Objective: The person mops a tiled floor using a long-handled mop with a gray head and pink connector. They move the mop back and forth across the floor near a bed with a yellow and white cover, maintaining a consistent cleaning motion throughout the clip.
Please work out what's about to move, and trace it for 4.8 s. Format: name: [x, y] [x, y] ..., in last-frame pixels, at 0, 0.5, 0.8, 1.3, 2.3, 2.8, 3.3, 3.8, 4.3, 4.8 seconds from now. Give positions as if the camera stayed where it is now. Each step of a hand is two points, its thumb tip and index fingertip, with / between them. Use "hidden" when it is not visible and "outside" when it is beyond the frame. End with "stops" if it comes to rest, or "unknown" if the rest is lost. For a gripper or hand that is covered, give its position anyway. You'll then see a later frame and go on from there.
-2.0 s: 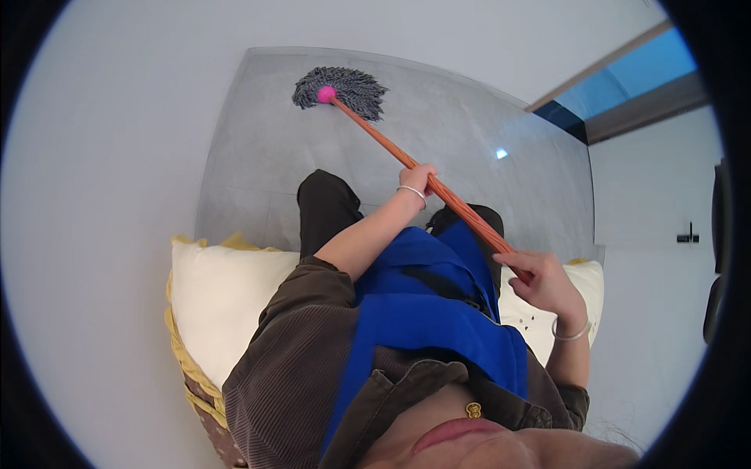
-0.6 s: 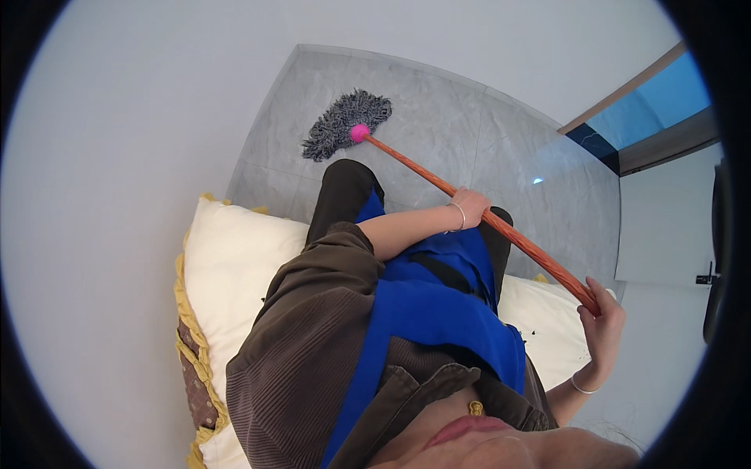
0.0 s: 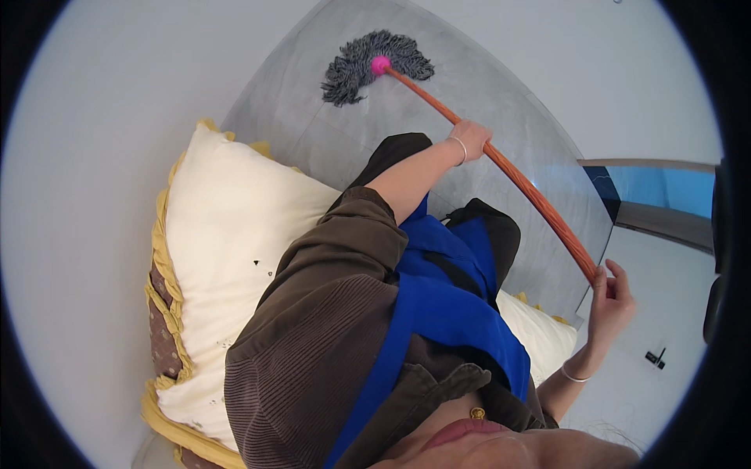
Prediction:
long-handled mop with gray head and pink connector: [441, 108] [418, 76] [412, 102] [386, 177] [496, 189] [541, 267] [529, 257] [518, 220] [426, 114] [443, 120]
left hand: [480, 144]/[483, 140] [479, 105]/[476, 97] [478, 126]/[479, 120] [450, 182]/[449, 174] [499, 175]/[503, 175] [532, 283]/[537, 282] [529, 301]/[533, 302] [530, 269]/[538, 271] [436, 149]/[441, 145] [424, 150]/[432, 137]
right hand: [602, 265]/[608, 260] [647, 179]/[649, 173] [680, 194]/[680, 181] [681, 210]/[680, 195] [643, 382]/[631, 376] [597, 437]/[599, 431] [577, 442]/[575, 442] [595, 425]/[591, 424] [519, 276]/[518, 281] [494, 282]/[491, 279]

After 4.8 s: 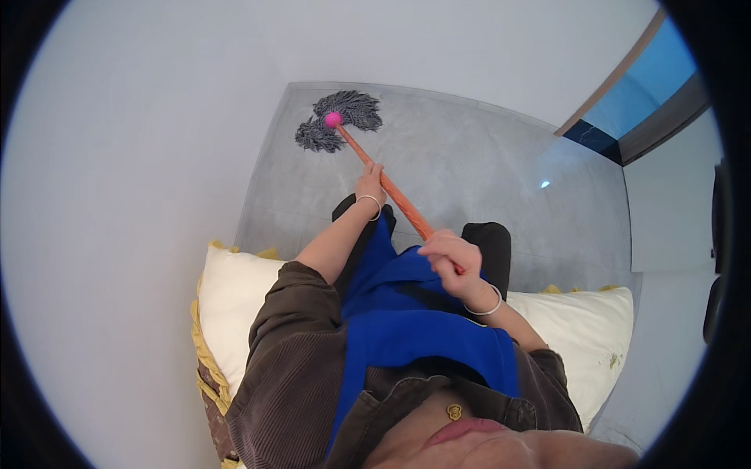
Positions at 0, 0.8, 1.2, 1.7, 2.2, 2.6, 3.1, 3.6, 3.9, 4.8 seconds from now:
long-handled mop with gray head and pink connector: [361, 154] [512, 224] [518, 220] [510, 212] [464, 170] [402, 136] [359, 132] [432, 181] [460, 221] [543, 240]
left hand: [383, 184]/[383, 170] [542, 258]/[547, 259] [561, 273]/[564, 268] [563, 276]/[567, 274] [522, 221]/[527, 219] [441, 162]/[447, 157] [385, 155]/[389, 152] [462, 194]/[467, 192] [467, 220]/[472, 219] [529, 243]/[532, 245]
right hand: [439, 255]/[427, 252] [638, 380]/[638, 369] [661, 350]/[665, 342] [660, 348]/[661, 343] [627, 290]/[628, 288] [530, 217]/[532, 215] [437, 233]/[433, 225] [615, 278]/[614, 261] [623, 333]/[614, 315] [623, 390]/[618, 388]

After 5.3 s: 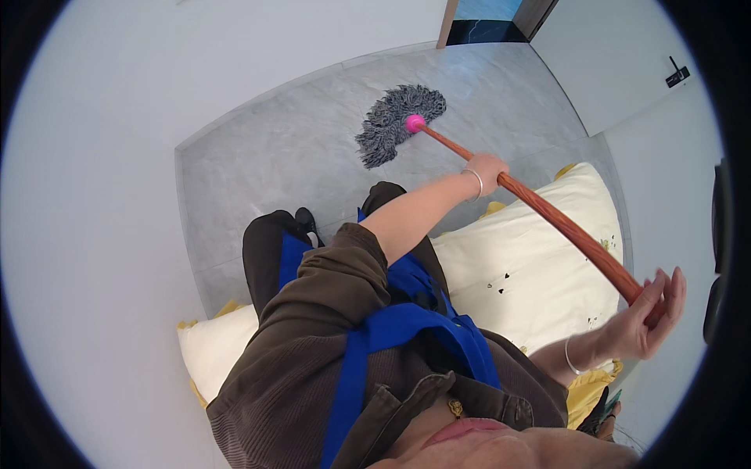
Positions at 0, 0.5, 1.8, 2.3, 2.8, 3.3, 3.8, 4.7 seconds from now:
long-handled mop with gray head and pink connector: [460, 150] [450, 155] [249, 197] [238, 224] [246, 191] [275, 178] [335, 122] [377, 123]
left hand: [494, 181]/[501, 182] [498, 195]/[505, 195] [294, 175]/[296, 170] [290, 200]/[289, 192] [239, 210]/[249, 206] [252, 176]/[255, 183] [326, 101]/[325, 110] [275, 201]/[294, 175]
right hand: [659, 286]/[664, 275] [621, 304]/[615, 298] [319, 155]/[313, 154] [353, 83]/[337, 84] [273, 110]/[262, 113] [326, 154]/[341, 162] [343, 183]/[367, 181] [337, 140]/[338, 143]

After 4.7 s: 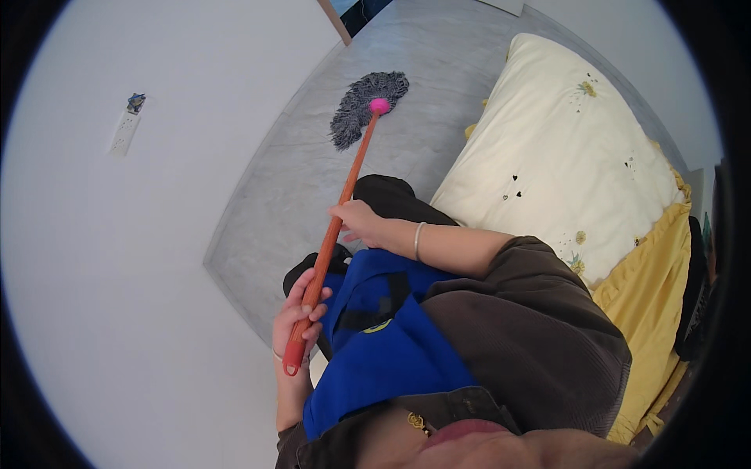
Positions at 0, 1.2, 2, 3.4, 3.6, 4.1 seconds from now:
long-handled mop with gray head and pink connector: [353, 175] [335, 197] [365, 102] [419, 136] [414, 124] [407, 87]
left hand: [305, 308]/[310, 272] [229, 375]/[234, 372] [370, 163]/[369, 150] [325, 306]/[328, 314] [330, 307]/[331, 314] [330, 303]/[329, 310]
right hand: [331, 212]/[334, 213] [300, 238]/[302, 242] [353, 136]/[357, 142] [469, 217]/[476, 223] [452, 184]/[459, 192] [436, 132]/[440, 134]

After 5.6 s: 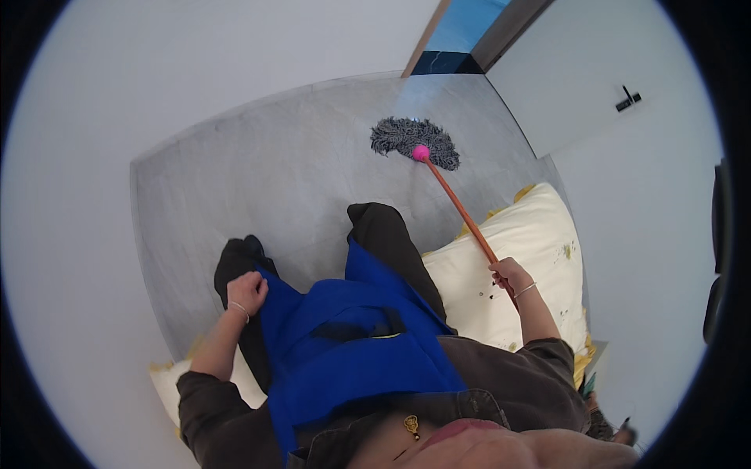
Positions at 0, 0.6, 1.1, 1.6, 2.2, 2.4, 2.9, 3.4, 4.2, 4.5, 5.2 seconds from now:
long-handled mop with gray head and pink connector: [453, 197] [435, 189] [345, 189] [270, 218] [307, 201] [322, 189] [388, 157] [456, 168] [439, 195] [405, 228] [446, 217]
left hand: [263, 282]/[256, 285] [270, 273]/[264, 277] [270, 272]/[264, 278] [262, 273]/[257, 278] [241, 290]/[240, 289] [239, 295]/[238, 292] [241, 293]/[240, 292] [308, 267]/[307, 266] [367, 276]/[363, 247] [206, 359]/[217, 352] [294, 417]/[310, 402]
right hand: [488, 268]/[491, 272] [492, 262]/[498, 258] [432, 237]/[440, 232] [317, 268]/[322, 268] [325, 238]/[331, 244] [334, 224]/[340, 229] [395, 193]/[398, 199] [453, 195]/[455, 201] [392, 194]/[390, 198] [322, 234]/[319, 238] [365, 230]/[360, 239]

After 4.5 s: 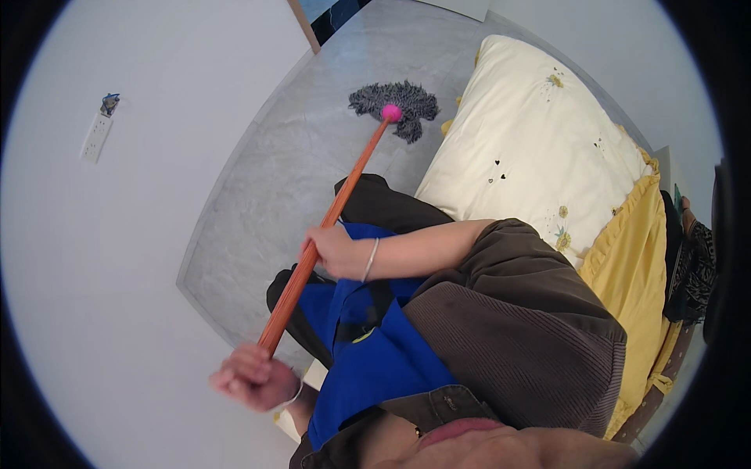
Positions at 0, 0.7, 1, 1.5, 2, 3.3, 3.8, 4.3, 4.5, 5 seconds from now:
long-handled mop with gray head and pink connector: [350, 184] [366, 150] [375, 114] [405, 98] [393, 110] [391, 136] [416, 88] [382, 89] [368, 102] [331, 156]
left hand: [232, 380]/[237, 372] [236, 394]/[246, 381] [300, 248]/[309, 239] [404, 198]/[396, 185] [358, 229]/[364, 228] [337, 291]/[336, 276] [420, 157]/[420, 158] [353, 159]/[360, 161] [330, 190]/[341, 190] [308, 257]/[320, 253]
right hand: [306, 234]/[306, 239] [319, 210]/[320, 220] [340, 159]/[341, 164] [389, 143]/[390, 145] [356, 171]/[357, 175] [344, 198]/[342, 203] [399, 137]/[398, 141] [355, 128]/[356, 131] [340, 148]/[340, 152] [320, 202]/[322, 206]

